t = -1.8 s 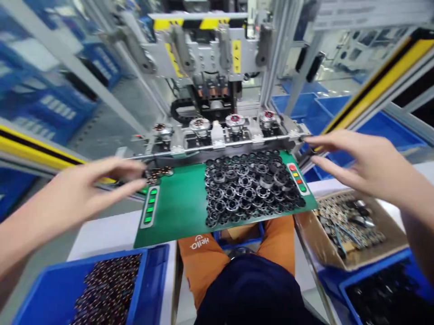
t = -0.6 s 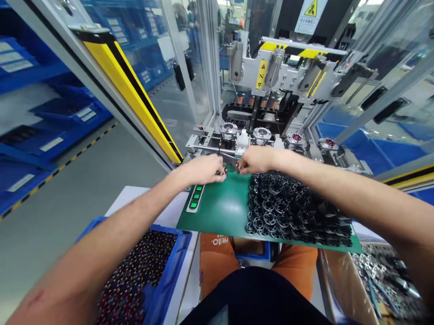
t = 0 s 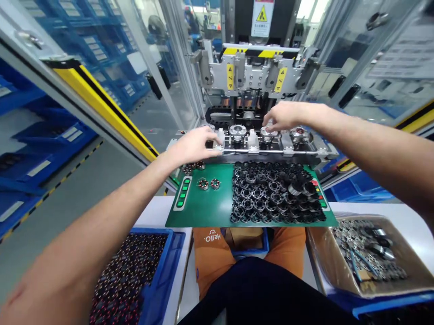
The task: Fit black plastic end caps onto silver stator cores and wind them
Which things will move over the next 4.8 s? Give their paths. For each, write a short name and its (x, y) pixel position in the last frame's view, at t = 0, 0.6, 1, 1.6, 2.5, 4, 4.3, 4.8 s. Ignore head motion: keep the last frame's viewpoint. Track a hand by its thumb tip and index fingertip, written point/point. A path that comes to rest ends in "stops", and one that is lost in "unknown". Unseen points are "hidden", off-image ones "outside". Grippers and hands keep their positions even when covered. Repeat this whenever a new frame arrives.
red-wound stator: (270, 130) (268, 130) (270, 128) (272, 104) hidden (205, 191) stops
red-wound stator: (300, 133) (298, 131) (305, 120) (294, 240) hidden (216, 191) stops
left hand: (221, 153)/(221, 147) (273, 138)/(268, 131) (272, 138)/(268, 132) (272, 116)/(264, 116) (220, 204)/(221, 197) (215, 213)/(207, 209) (212, 217)/(202, 207) (216, 213)/(209, 207)
right hand: (266, 133)/(264, 130) (293, 143)/(295, 141) (300, 133)/(303, 133) (300, 246)/(305, 255) (259, 212)/(257, 206) (328, 214)/(336, 212) (335, 217)/(342, 212) (329, 217)/(336, 213)

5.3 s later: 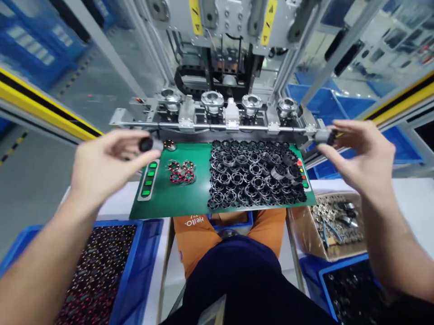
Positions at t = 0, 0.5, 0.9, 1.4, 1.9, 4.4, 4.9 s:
silver stator core with black caps: (150, 144) (165, 83) (167, 87) (169, 89) (171, 97) stops
silver stator core with black caps: (325, 137) (214, 90) (215, 91) (213, 92) (210, 98) stops
left hand: (159, 151)/(147, 135) (170, 93)/(163, 78) (167, 95)/(161, 82) (165, 97)/(169, 84) (173, 111)/(169, 86) unknown
right hand: (317, 148)/(328, 126) (217, 97)/(211, 85) (215, 100)/(211, 89) (217, 99)/(209, 90) (212, 116)/(204, 88) (309, 197)/(315, 194) (320, 201)/(326, 191)

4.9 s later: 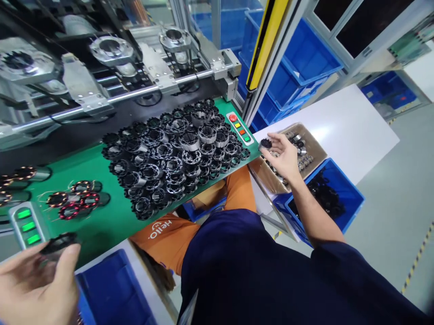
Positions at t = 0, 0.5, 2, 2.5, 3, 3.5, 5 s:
silver stator core with black caps: hidden (107, 232) (104, 38) (112, 46) stops
silver stator core with black caps: (267, 144) (260, 150) (171, 28) (171, 30) (174, 37) stops
right hand: (261, 148)/(265, 135) (258, 154)/(261, 146) (143, 13)/(168, 18) (162, 47)/(163, 34) (221, 72)/(211, 40) (248, 161)/(243, 148) (246, 165)/(240, 146)

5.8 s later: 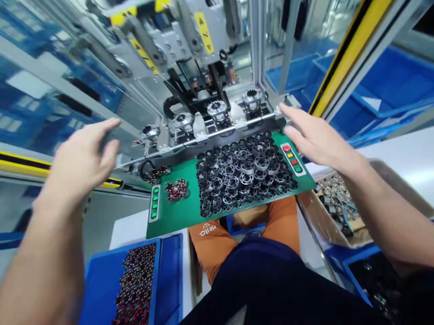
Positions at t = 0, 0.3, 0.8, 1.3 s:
left hand: (133, 145)/(132, 119) (155, 140)/(150, 125) (158, 130)/(154, 115) (149, 178)/(147, 171)
right hand: (282, 133)/(273, 108) (242, 109)/(241, 94) (231, 107)/(230, 94) (257, 111)/(253, 92)

